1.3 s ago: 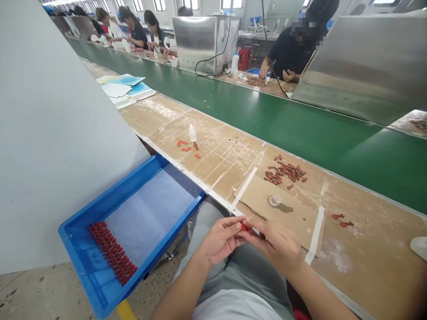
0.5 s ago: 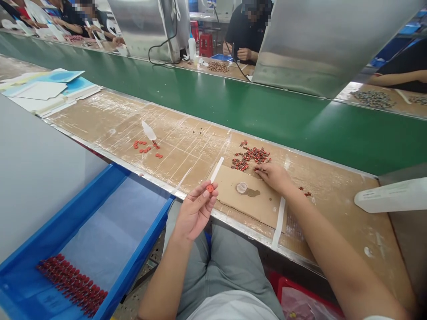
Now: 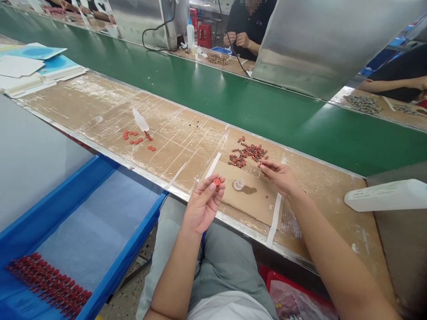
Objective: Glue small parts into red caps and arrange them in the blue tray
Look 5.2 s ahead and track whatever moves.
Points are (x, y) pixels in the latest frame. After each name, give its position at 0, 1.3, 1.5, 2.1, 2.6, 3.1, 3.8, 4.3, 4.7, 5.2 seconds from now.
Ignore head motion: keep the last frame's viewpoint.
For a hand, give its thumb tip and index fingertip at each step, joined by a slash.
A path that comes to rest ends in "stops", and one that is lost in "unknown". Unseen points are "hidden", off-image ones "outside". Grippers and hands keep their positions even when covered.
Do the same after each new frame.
red round cap: (218, 181) (221, 190) (221, 190) (223, 190) (222, 189) (230, 197) stops
small red and black figurine part: (260, 164) (246, 180) (245, 181) (244, 183) (247, 181) (252, 193) (244, 202) (242, 201) stops
left hand: (215, 185)/(215, 176) (220, 193)/(219, 187) (219, 193)/(220, 187) (223, 194)/(222, 187) (221, 193)/(221, 187) (228, 199)/(230, 193) (232, 204)/(234, 197) stops
right hand: (260, 167)/(259, 162) (246, 184)/(248, 179) (245, 184)/(247, 179) (244, 184)/(244, 180) (246, 184)/(248, 179) (251, 197)/(257, 190) (243, 210)/(250, 203) (241, 209)/(247, 202) stops

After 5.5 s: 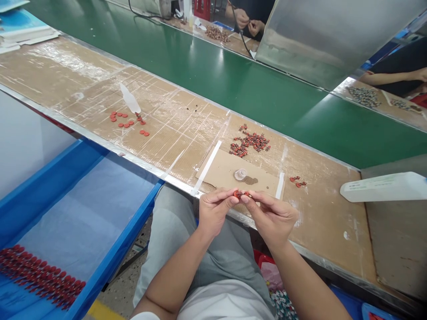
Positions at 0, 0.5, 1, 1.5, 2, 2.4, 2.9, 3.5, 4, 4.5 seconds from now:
red round cap: (236, 193) (241, 196) (242, 197) (242, 196) (242, 195) (246, 199) (255, 204) (259, 204) (302, 192) (303, 188)
small red and black figurine part: (245, 194) (250, 199) (252, 199) (251, 196) (251, 197) (255, 201) (264, 206) (267, 205) (310, 195) (312, 192)
left hand: (237, 200)/(235, 191) (242, 202)/(240, 192) (243, 204)/(241, 192) (245, 205)/(241, 193) (242, 202)/(240, 197) (246, 207)/(246, 201) (254, 210)/(256, 204) (258, 213)/(258, 206) (253, 206)/(254, 201) (254, 202)/(254, 199)
right hand: (244, 202)/(250, 194) (246, 204)/(253, 199) (247, 204)/(255, 198) (248, 202)/(256, 195) (246, 201)/(255, 195) (250, 202)/(258, 198) (258, 205)/(264, 199) (263, 209)/(271, 205) (308, 195)/(312, 193) (306, 191)/(311, 188)

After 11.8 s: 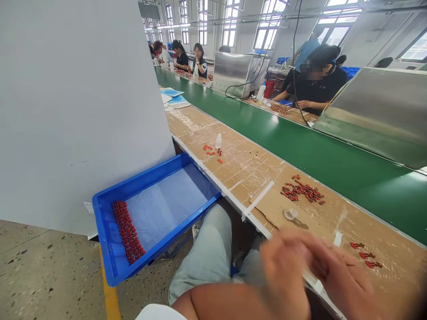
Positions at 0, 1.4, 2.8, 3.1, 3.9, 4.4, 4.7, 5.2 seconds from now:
red round cap: hidden (275, 231) (270, 210) (273, 211) (273, 213) (276, 216) stops
small red and black figurine part: hidden hidden (320, 202) (321, 207) (326, 209) (325, 215) (325, 213) (318, 219)
handful of red caps: hidden (276, 241) (264, 225) (267, 227) (266, 229) (268, 232) stops
left hand: (296, 231)/(313, 229) (280, 225)/(287, 218) (268, 211)/(268, 206) (270, 214)/(269, 207) (270, 215)/(270, 209) (273, 217)/(272, 210) (274, 218)/(273, 211) (275, 219)/(275, 213)
right hand: (317, 247)/(322, 273) (292, 242)/(289, 240) (319, 206)/(321, 206) (318, 209)/(321, 212) (324, 208)/(327, 212) (324, 217)/(326, 219) (323, 216)/(320, 213) (316, 221)/(315, 217)

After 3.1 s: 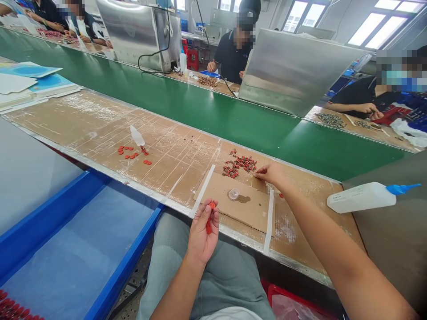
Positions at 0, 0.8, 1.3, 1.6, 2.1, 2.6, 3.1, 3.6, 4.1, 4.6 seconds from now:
red round cap: (212, 204) (212, 208) (216, 209) (216, 209) (219, 209) (225, 202) (222, 199) (222, 200) (224, 202) (235, 212)
small red and black figurine part: (256, 172) (259, 172) (259, 178) (259, 176) (254, 187) (243, 188) (240, 189) (239, 190) (246, 190) (246, 213)
handful of red caps: (209, 227) (208, 231) (211, 232) (212, 233) (214, 232) (219, 224) (217, 219) (218, 220) (219, 224) hidden
left hand: (210, 209)/(208, 202) (210, 211)/(208, 204) (212, 212)/(210, 205) (214, 213)/(211, 205) (216, 213)/(215, 206) (223, 206)/(222, 200) (220, 201)/(221, 196) (220, 202)/(220, 197) (223, 204)/(223, 199) (233, 214)/(234, 209)
right hand: (254, 175)/(257, 176) (257, 173)/(260, 174) (259, 180)/(261, 181) (258, 180)/(256, 178) (253, 190)/(252, 185) (243, 192)/(243, 186) (240, 192)/(240, 187) (238, 192)/(237, 189) (246, 193)/(249, 188) (245, 218)/(251, 213)

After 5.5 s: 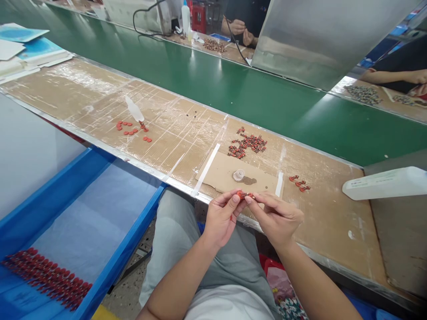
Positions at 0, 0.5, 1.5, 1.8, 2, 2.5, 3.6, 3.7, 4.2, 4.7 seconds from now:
red round cap: (240, 194) (240, 195) (245, 198) (247, 198) (246, 198) (247, 197) (250, 200) (250, 201) (250, 202) (296, 200)
small red and black figurine part: (249, 196) (249, 196) (254, 198) (256, 198) (255, 198) (257, 197) (259, 198) (259, 198) (260, 199) (306, 200)
left hand: (238, 196)/(239, 191) (239, 197)/(239, 192) (245, 203)/(242, 194) (247, 204)/(244, 194) (247, 203)/(242, 196) (248, 204)/(244, 199) (252, 208)/(248, 201) (252, 209)/(248, 203) (251, 209)/(248, 202) (236, 197)/(235, 194)
right hand: (249, 201)/(253, 196) (248, 202)/(252, 197) (251, 205)/(258, 197) (253, 204)/(259, 197) (252, 204)/(258, 197) (253, 204)/(259, 197) (255, 203)/(262, 197) (255, 203)/(261, 197) (256, 205)/(263, 199) (299, 203)/(308, 199)

